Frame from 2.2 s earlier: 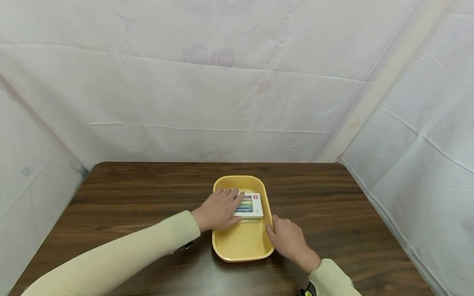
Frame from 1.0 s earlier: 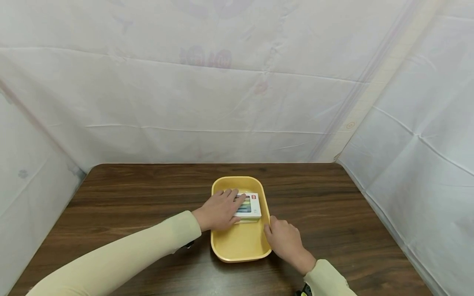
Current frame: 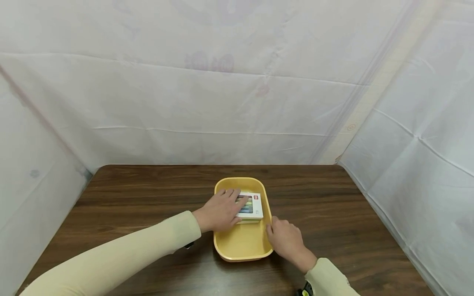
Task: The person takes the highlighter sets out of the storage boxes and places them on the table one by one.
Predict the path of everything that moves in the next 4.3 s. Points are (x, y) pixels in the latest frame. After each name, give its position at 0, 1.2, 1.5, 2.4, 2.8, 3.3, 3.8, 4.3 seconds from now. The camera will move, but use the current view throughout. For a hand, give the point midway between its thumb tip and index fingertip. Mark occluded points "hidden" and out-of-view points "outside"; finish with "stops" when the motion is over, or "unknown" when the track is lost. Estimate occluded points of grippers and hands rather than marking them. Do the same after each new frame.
white highlighter box with red logo: (243, 205) (238, 203) (234, 203) (224, 202) (221, 201) (218, 201) (215, 201) (211, 202)
left hand: (240, 209) (234, 208) (231, 207) (222, 206) (219, 205) (216, 204) unknown

